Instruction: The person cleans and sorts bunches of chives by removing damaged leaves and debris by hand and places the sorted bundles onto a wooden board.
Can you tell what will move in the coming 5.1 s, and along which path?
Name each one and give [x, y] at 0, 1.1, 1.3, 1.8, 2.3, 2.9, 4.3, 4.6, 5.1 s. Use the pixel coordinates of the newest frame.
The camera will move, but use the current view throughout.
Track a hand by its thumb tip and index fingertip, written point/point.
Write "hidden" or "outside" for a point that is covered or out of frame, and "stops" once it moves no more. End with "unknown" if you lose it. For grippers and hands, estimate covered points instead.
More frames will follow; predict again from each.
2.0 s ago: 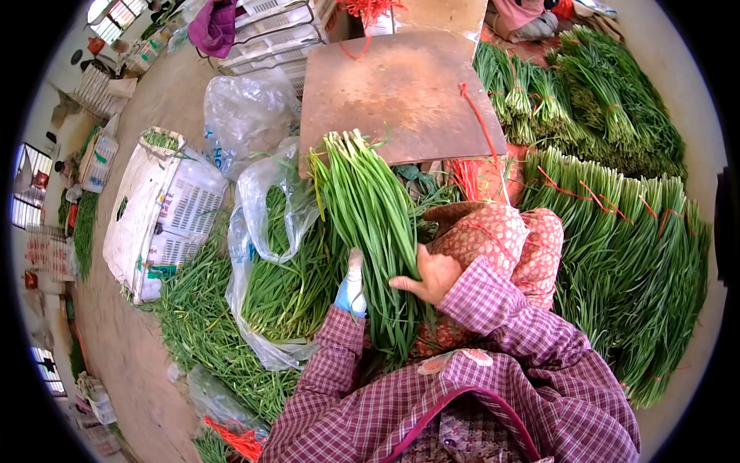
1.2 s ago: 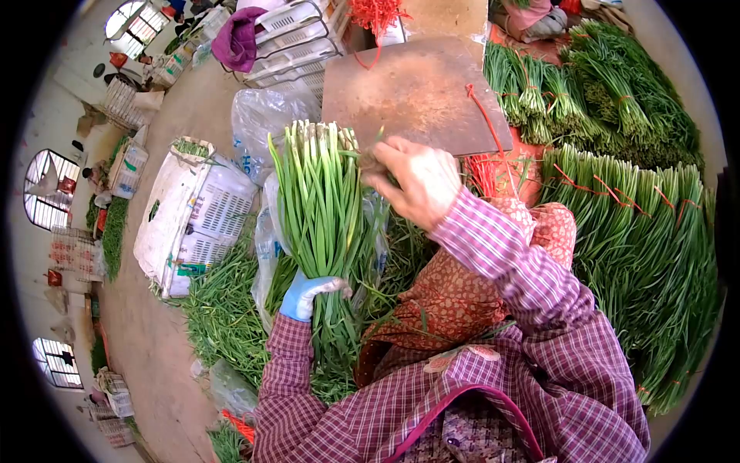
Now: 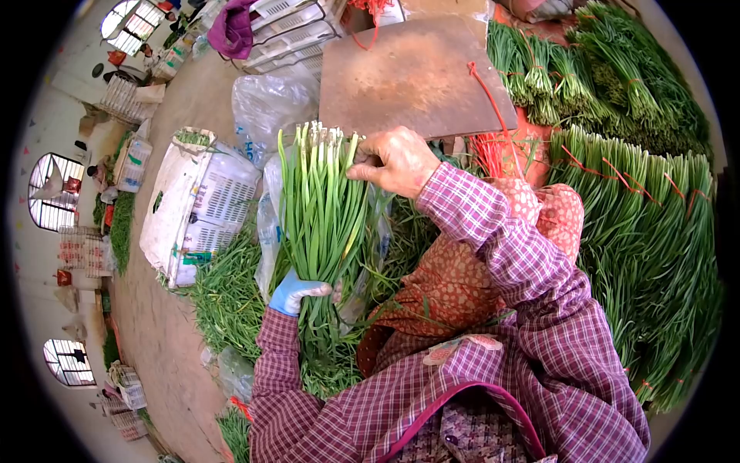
bunch of green chives: [321, 220] [310, 229] [307, 230] [300, 234] [306, 236] [312, 246] [321, 235] [325, 237] [322, 241]
left hand: [328, 287]/[333, 265] [312, 298]/[326, 288] [307, 302]/[322, 296] [299, 309]/[318, 307] [309, 308]/[323, 298] [310, 312]/[313, 280] [303, 283]/[281, 253] [303, 282]/[282, 266] [288, 282]/[278, 252]
right hand: [352, 173]/[363, 164] [355, 190]/[350, 179] [357, 164]/[361, 155] [375, 169]/[381, 163] [362, 190]/[363, 181] [356, 189]/[361, 165] [363, 185]/[378, 165] [361, 193]/[376, 178] [379, 148]/[400, 123]

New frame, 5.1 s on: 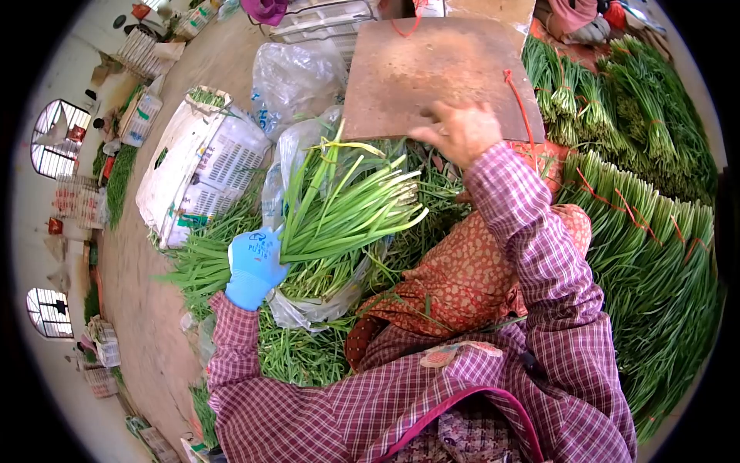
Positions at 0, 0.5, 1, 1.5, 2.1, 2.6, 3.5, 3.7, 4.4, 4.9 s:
bunch of green chives: [330, 222] [327, 220] [325, 215] [325, 216] [324, 218] [316, 209] [312, 207] [314, 206] [319, 215] [322, 224]
yellowed chive leaf: [356, 146] [436, 156] hidden hidden hidden hidden hidden hidden hidden hidden
left hand: [287, 259]/[283, 227] [268, 253]/[287, 207] [273, 240]/[281, 202] [275, 242]/[281, 199] [278, 240]/[291, 196] [264, 237]/[266, 197] [256, 237]/[264, 193] [260, 238]/[267, 193] [254, 232]/[272, 200] [260, 231]/[274, 202]
right hand: [410, 136]/[432, 116] [460, 135]/[464, 133] [434, 151]/[439, 146] [408, 177]/[414, 168] [405, 170]/[410, 169] [439, 156]/[444, 140] [410, 205]/[423, 192] [384, 207]/[398, 191] [402, 177]/[404, 168] [404, 225]/[406, 217]

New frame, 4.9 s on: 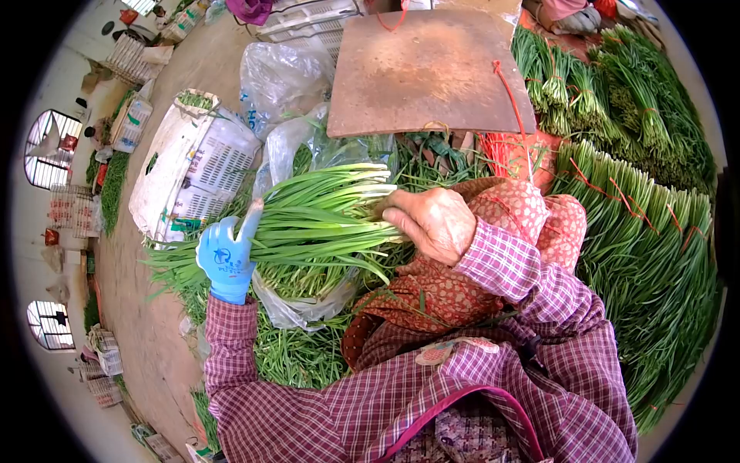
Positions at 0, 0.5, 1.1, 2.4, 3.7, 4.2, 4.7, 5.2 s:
bunch of green chives: [306, 222] [314, 222] [316, 218] [319, 228] [312, 210] [353, 233] [357, 234] [362, 239]
left hand: [246, 232]/[258, 202] [248, 234]/[260, 205] [246, 237]/[270, 205] [247, 241]/[269, 212] [310, 283]/[309, 245] [348, 302]/[348, 275] [349, 303]/[349, 278] [350, 307]/[351, 284]
right hand: [388, 221]/[391, 213] [379, 217]/[393, 203] [378, 200]/[386, 196] [374, 197]/[380, 188] [375, 154]/[388, 118] [370, 143]/[376, 145] [364, 202]/[379, 140] [427, 115]/[416, 123]

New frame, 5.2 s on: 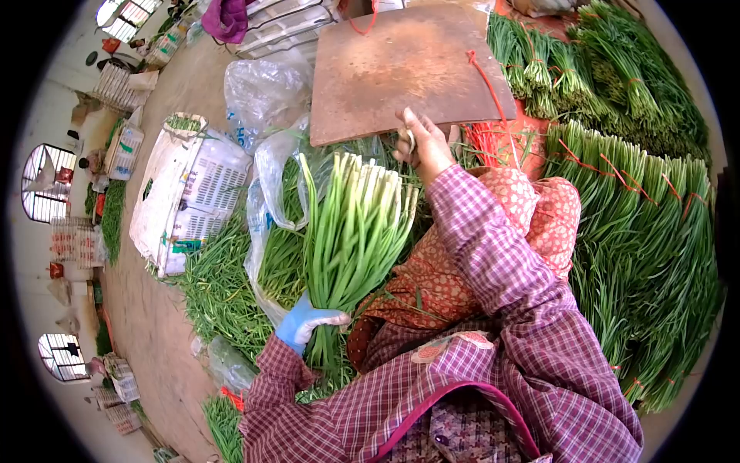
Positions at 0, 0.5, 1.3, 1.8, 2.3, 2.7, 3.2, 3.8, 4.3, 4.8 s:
bunch of green chives: [350, 243] [344, 242] [323, 241] [317, 240] [308, 244] [320, 239] [325, 242] [348, 245] [317, 235] [303, 238]
left hand: [344, 310]/[344, 288] [337, 310]/[340, 294] [330, 309]/[325, 281] [329, 303]/[324, 277] [314, 311]/[318, 300] [326, 311]/[330, 299] [327, 317]/[331, 298] [347, 318]/[342, 282] [323, 309]/[317, 277] [304, 304]/[304, 286]
right hand: [402, 113]/[393, 123] [401, 108]/[400, 110] [410, 126]/[417, 122] [348, 206]/[341, 196] [411, 138]/[421, 117] [348, 192]/[360, 163] [401, 120]/[395, 136] [355, 155]/[356, 154] [358, 211]/[352, 167] [406, 213]/[414, 197]

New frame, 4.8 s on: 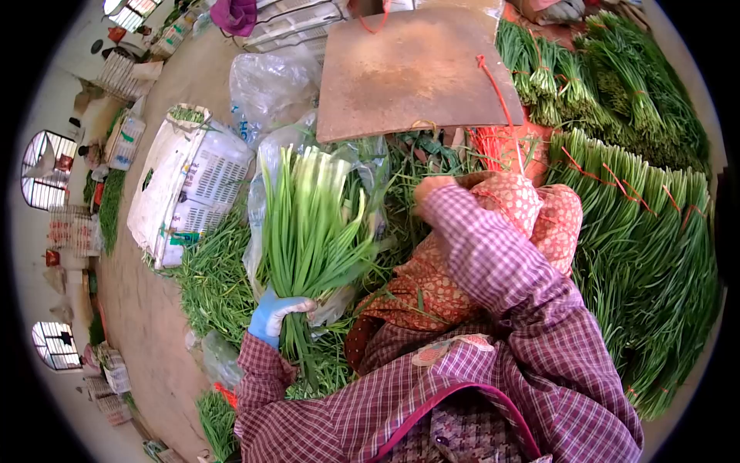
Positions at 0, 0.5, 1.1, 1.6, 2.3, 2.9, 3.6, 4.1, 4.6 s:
bunch of green chives: [306, 235] [298, 237] [286, 210] [350, 145] [417, 183] [450, 203] [461, 212] [464, 216] [471, 214]
left hand: [305, 301]/[305, 283] [298, 305]/[303, 294] [304, 265]/[304, 247] [401, 238]/[346, 195] [253, 220]/[255, 218] [288, 145]/[280, 145] [381, 185]/[381, 164] [374, 168]/[368, 175] [302, 189]/[325, 187]
right hand: [410, 214]/[418, 198] [405, 178]/[412, 164] [339, 261]/[344, 222] [337, 177]/[335, 172] [431, 205]/[404, 220] [474, 241]/[451, 251] [492, 247]/[454, 246] [494, 246]/[458, 245] [501, 246]/[464, 244]

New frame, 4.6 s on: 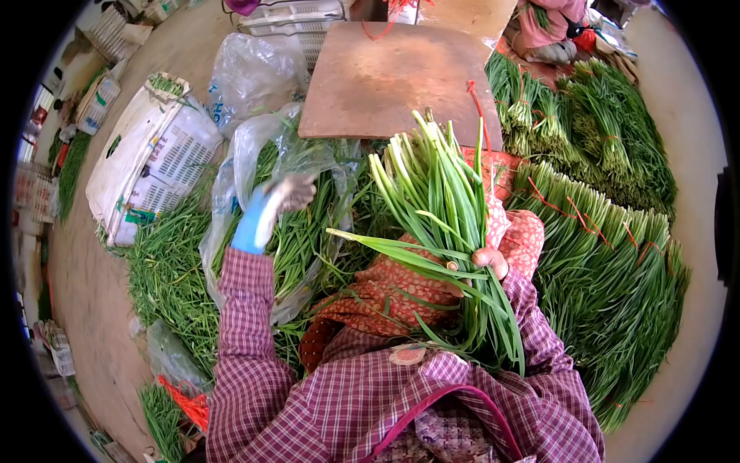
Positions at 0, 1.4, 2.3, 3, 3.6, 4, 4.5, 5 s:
bunch of green chives: [449, 226] [424, 217] [378, 253] [329, 231] [213, 154] [226, 154] [209, 183] [284, 159]
left hand: [287, 178]/[306, 181] [305, 255]/[321, 223] [328, 186]/[343, 152] [276, 130]/[291, 127] [90, 96]/[98, 91] [128, 77]/[130, 61] [168, 85]/[160, 64] [452, 152]/[456, 146]
right hand: [474, 258]/[438, 253] [442, 249]/[411, 251] [357, 207]/[374, 199] [331, 257]/[319, 200] [362, 193]/[368, 185] [270, 160]/[285, 143] [413, 107]/[423, 105] [345, 195]/[342, 126]

